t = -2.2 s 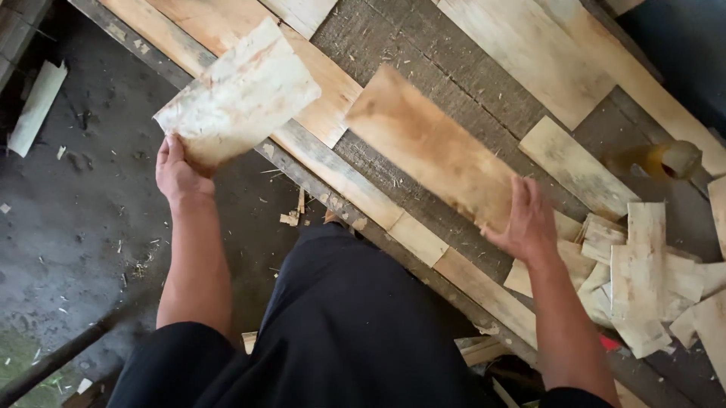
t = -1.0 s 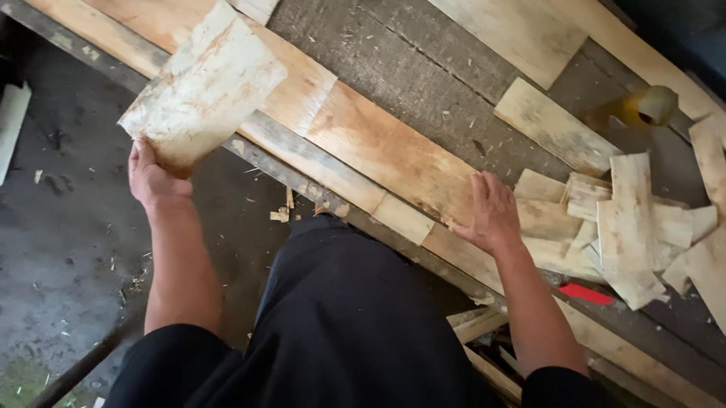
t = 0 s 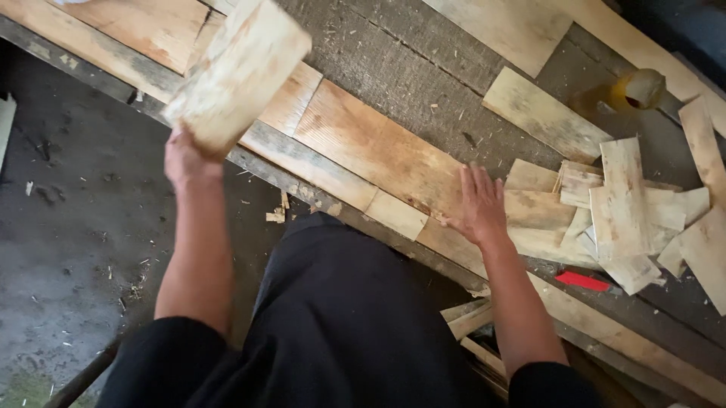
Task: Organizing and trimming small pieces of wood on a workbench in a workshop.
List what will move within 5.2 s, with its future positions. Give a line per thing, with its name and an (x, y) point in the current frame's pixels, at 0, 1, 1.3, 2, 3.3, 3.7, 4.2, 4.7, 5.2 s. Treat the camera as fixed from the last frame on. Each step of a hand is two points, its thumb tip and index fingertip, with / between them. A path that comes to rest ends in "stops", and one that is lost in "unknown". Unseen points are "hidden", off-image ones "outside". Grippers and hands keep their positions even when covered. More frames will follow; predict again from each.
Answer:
long wide orange-brown veneer piece: (383, 151) (406, 159) (405, 162) (399, 164) (405, 169) (402, 167) (402, 169) (410, 169) (412, 169)
short pale mottled veneer piece: (236, 75) (258, 62) stops
long narrow dark-stained veneer strip: (538, 211) (538, 211) (538, 211) (572, 222) (596, 227) stops
left hand: (177, 120)/(186, 110) (332, 156)/(329, 132) (332, 161)/(327, 135) (346, 166)/(331, 136) (324, 158)/(332, 143) (324, 158)/(331, 140) (308, 147)/(320, 118) (330, 162)/(335, 133) (341, 170)/(337, 139)
right hand: (442, 225)/(465, 166) (491, 229)/(495, 223) (497, 230)/(502, 227) (524, 233)/(523, 222) (490, 217)/(497, 215) (490, 217)/(497, 215) (490, 216)/(497, 215) (495, 218)/(502, 217) (494, 219)/(500, 220)

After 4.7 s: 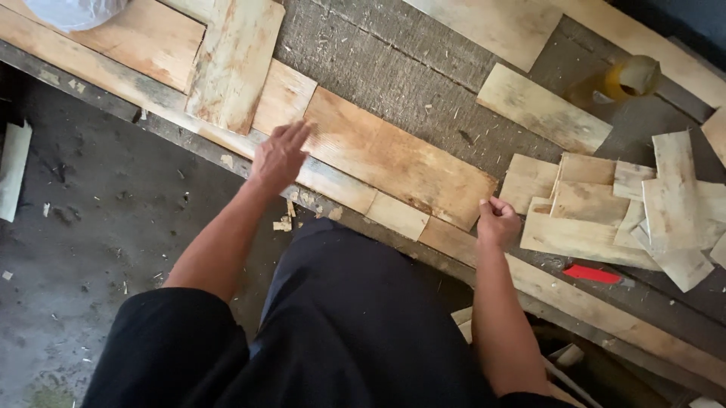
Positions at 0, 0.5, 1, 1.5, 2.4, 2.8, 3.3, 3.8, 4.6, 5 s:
short pale mottled veneer piece: (235, 61) (235, 61) (235, 61) (219, 78) (325, 91) (326, 55) (302, 29) (301, 26) (298, 19) (296, 17)
left hand: (307, 152)/(310, 123) (320, 159)/(313, 129) (228, 142)/(219, 149) (215, 140)/(214, 144) (258, 85)/(259, 79) (217, 29)/(223, 22) (225, 30)/(229, 31) (229, 27)/(229, 26) (228, 18)/(228, 17) (232, 20)/(228, 19)
right hand: (484, 200)/(491, 200) (482, 201)/(488, 202) (501, 210)/(507, 212) (512, 212)/(517, 213) (397, 113)/(399, 96) (385, 83)/(388, 77) (376, 73)/(379, 69) (370, 76)/(378, 72) (366, 71)/(374, 69) (363, 68)/(371, 67)

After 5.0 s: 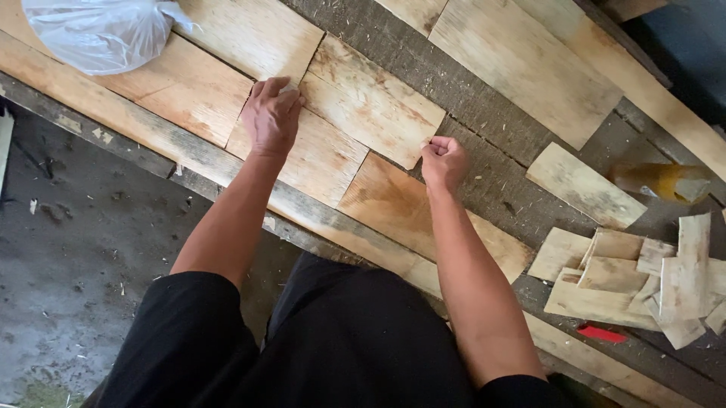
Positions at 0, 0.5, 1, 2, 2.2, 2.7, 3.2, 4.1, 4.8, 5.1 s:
short pale mottled veneer piece: (371, 102) (371, 101) (372, 103) (433, 120) (427, 150) (383, 107) (382, 110) (373, 108) stops
left hand: (301, 98)/(298, 97) (299, 100)/(297, 96) (299, 96)/(298, 97) (348, 85)/(341, 67) (406, 136)/(410, 129) (361, 127)/(359, 122) (286, 107)/(284, 97) (302, 105)/(300, 105) stops
right hand: (424, 142)/(431, 141) (423, 143)/(432, 140) (424, 145)/(431, 143) (524, 115)/(524, 109) (511, 103)/(524, 89) (432, 164)/(444, 160) (434, 149)/(436, 149) (425, 142)/(432, 144) (422, 143)/(444, 134) (420, 142)/(439, 136)

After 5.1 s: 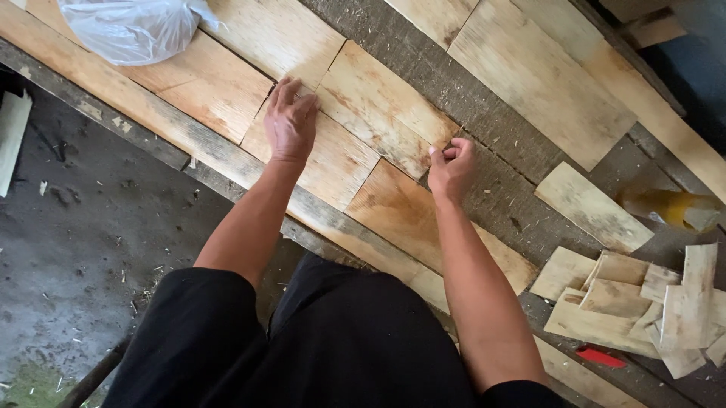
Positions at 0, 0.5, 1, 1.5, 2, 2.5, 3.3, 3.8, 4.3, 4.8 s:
left hand: (317, 98)/(315, 102) (315, 98)/(315, 99) (341, 100)/(331, 74) (356, 112)/(333, 71) (363, 127)/(343, 95) (398, 175)/(388, 138) (404, 183)/(397, 150) (401, 188)/(398, 154) (412, 233)/(409, 199) (404, 273)/(403, 239)
right hand: (431, 148)/(451, 143) (444, 156)/(455, 147) (415, 174)/(444, 147) (413, 176)/(440, 145) (466, 219)/(484, 201) (518, 288)/(541, 278) (519, 293)/(534, 282) (521, 298)/(536, 286) (580, 308)/(617, 293) (578, 296)/(579, 275)

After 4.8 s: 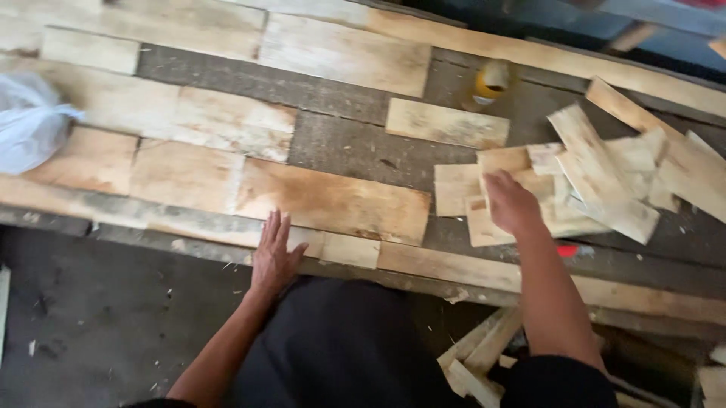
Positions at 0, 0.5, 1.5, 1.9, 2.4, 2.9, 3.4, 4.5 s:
long narrow dark-stained veneer strip: (533, 188) (531, 196) (418, 203) (377, 207) (296, 131) (250, 76) (242, 70) (230, 61)
left hand: (306, 245)/(285, 213) (407, 216)/(406, 210) (326, 206)/(317, 179) (281, 208)/(270, 184) (180, 143)/(181, 126) (139, 74)/(137, 65) (134, 70)/(136, 62) (127, 59)/(128, 52)
right hand: (497, 199)/(488, 181) (451, 227)/(466, 177) (515, 205)/(523, 189) (459, 221)/(479, 184) (388, 154)/(399, 132) (346, 108)/(354, 98) (340, 103)/(347, 93) (332, 101)/(341, 88)

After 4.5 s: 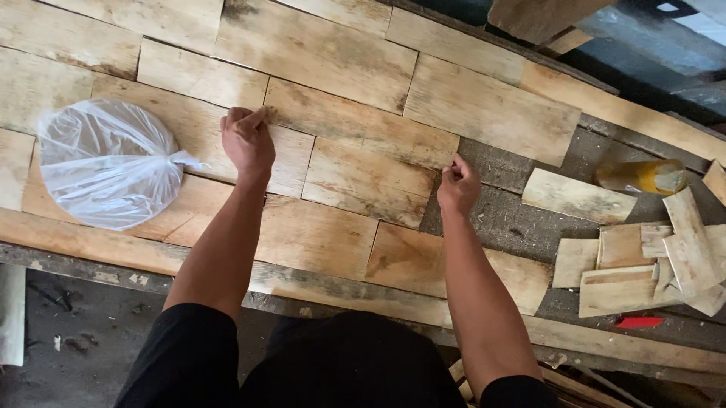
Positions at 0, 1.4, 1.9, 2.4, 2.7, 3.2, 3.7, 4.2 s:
left hand: (264, 116)/(266, 109) (261, 118)/(263, 112) (265, 114)/(261, 111) (254, 119)/(252, 112) (283, 149)/(287, 146) (324, 192)/(319, 167) stops
right hand: (446, 168)/(456, 156) (448, 168)/(457, 158) (449, 169)/(457, 158) (456, 169)/(462, 159) (449, 191)/(457, 179) (426, 203)/(438, 188) stops

